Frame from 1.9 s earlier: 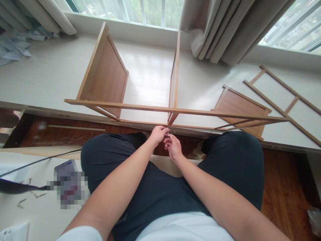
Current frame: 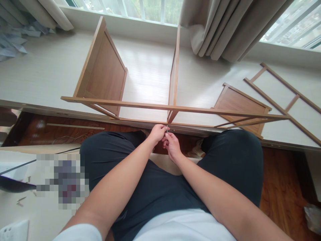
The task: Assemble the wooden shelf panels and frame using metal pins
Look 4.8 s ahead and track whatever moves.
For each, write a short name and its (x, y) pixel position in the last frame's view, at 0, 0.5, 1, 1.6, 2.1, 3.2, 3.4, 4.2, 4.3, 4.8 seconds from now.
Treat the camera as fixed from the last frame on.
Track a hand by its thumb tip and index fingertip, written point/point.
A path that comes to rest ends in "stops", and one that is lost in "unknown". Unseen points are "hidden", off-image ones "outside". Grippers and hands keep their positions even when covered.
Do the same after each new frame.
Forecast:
left hand: (167, 128)/(170, 130) (167, 128)/(170, 129) (167, 128)/(169, 129) (167, 128)/(169, 129) (167, 128)/(169, 130) (166, 125)/(169, 130) (165, 127)/(168, 130) (166, 136)/(166, 141) (166, 137)/(166, 141) (166, 139)/(166, 143)

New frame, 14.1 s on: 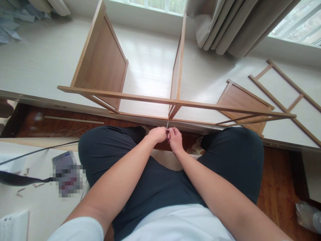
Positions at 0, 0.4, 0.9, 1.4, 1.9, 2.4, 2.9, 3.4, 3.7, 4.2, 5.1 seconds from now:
left hand: (166, 135)/(166, 137) (167, 134)/(166, 136) (167, 133)/(166, 135) (168, 135)/(166, 136) (164, 134)/(165, 133) (165, 134)/(165, 135) (166, 132)/(167, 133) (165, 127)/(169, 129) (166, 126)/(168, 128) (166, 126)/(170, 127) (167, 125)/(170, 126)

